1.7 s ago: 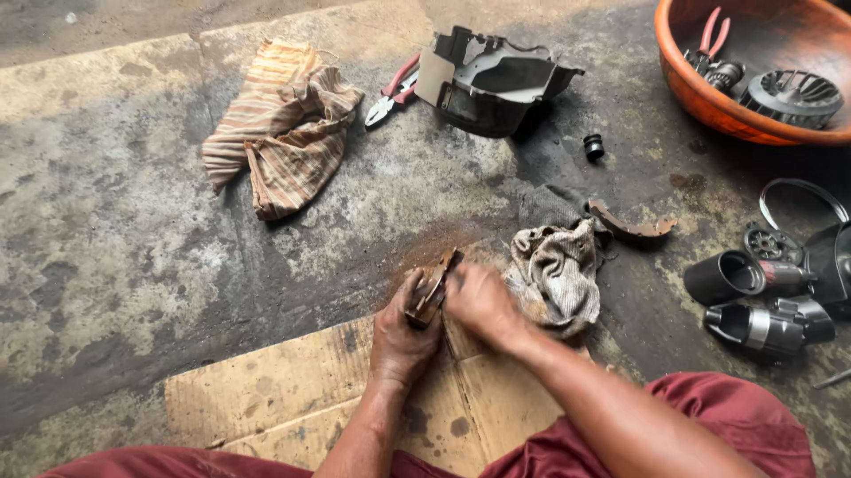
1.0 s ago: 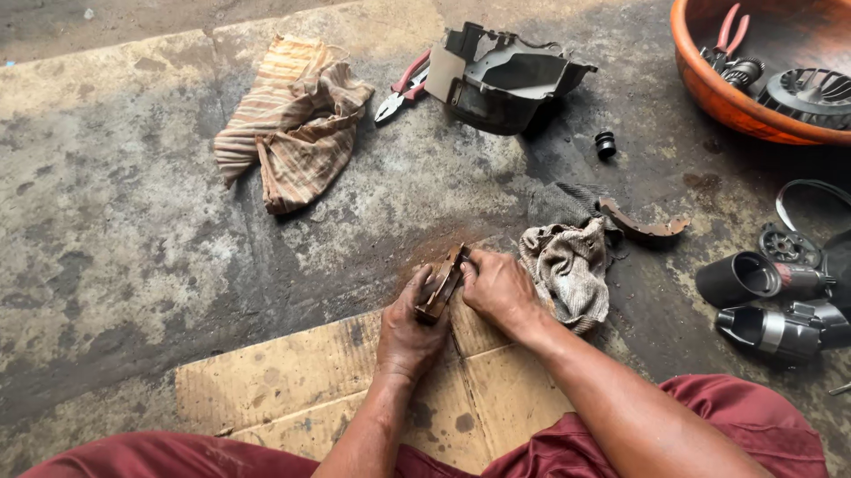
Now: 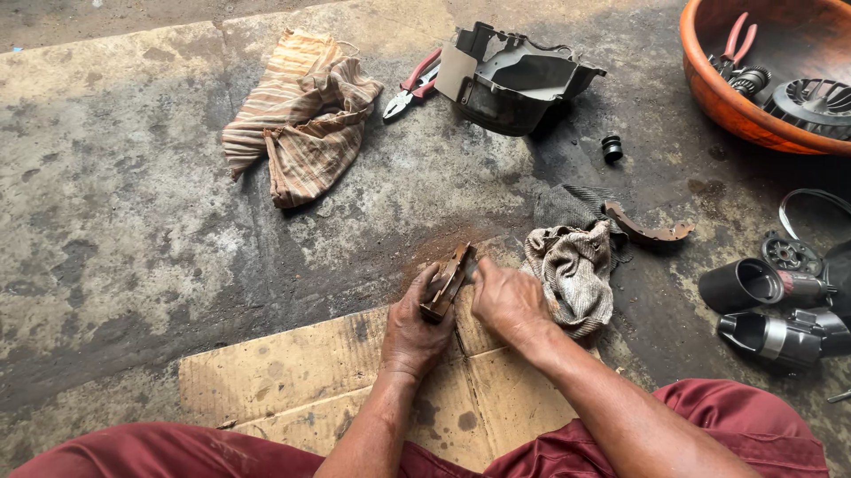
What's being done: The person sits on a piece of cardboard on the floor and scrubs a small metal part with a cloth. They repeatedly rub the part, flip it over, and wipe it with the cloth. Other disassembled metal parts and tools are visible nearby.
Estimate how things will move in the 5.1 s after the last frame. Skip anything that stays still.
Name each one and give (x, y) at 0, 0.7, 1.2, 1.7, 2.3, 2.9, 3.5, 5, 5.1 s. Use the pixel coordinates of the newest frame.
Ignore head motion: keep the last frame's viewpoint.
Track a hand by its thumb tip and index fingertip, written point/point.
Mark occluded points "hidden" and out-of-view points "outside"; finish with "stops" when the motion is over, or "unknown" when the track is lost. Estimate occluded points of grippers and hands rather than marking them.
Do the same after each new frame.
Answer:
rusty curved metal part: (447, 283) (445, 285) (443, 286) (436, 280) (413, 264) (412, 270) (423, 279) (456, 301) (453, 297)
small flat metal scraper blade: (469, 270) (464, 275) (449, 307) (471, 271) (452, 281) (448, 306) (493, 257) (483, 275) (484, 266)
left hand: (447, 306)/(434, 263) (447, 303)/(433, 263) (450, 303)/(430, 258) (443, 301)/(417, 253) (407, 273)/(369, 229) (408, 262)/(374, 237) (426, 272)/(391, 253) (470, 308)/(456, 301) (469, 310)/(455, 303)
right hand: (477, 278)/(481, 290) (469, 279)/(472, 295) (464, 289)/(471, 300) (477, 274)/(476, 268) (460, 282)/(467, 291) (455, 310)/(451, 315) (512, 262)/(495, 257) (504, 274)/(496, 283) (511, 274)/(499, 282)

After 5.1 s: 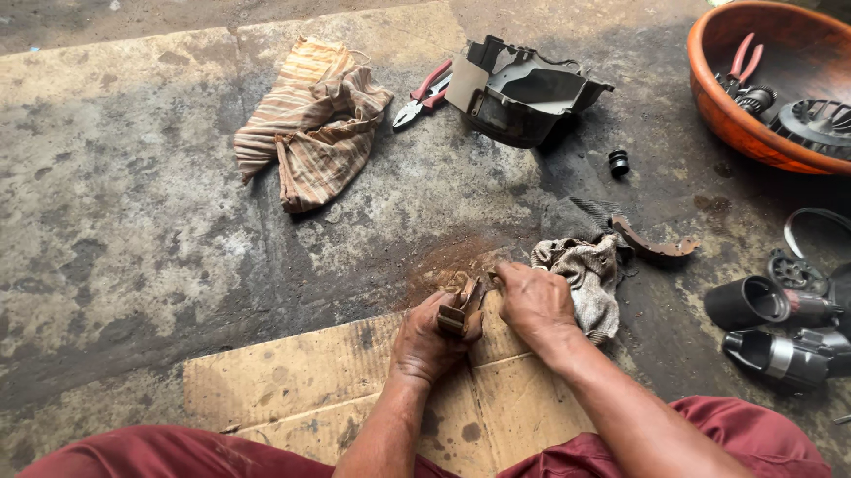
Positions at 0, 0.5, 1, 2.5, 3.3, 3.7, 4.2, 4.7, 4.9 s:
small flat metal scraper blade: (491, 276) (488, 276) (488, 280) (487, 291) (505, 264) (500, 277) (488, 279) (489, 292) (490, 298)
right hand: (518, 285)/(505, 293) (499, 279)/(503, 279) (515, 292)/(505, 303) (502, 284)/(498, 293) (491, 295)/(493, 291) (507, 281)/(503, 265) (489, 287)/(494, 293) (496, 287)/(495, 291) (497, 285)/(496, 279)

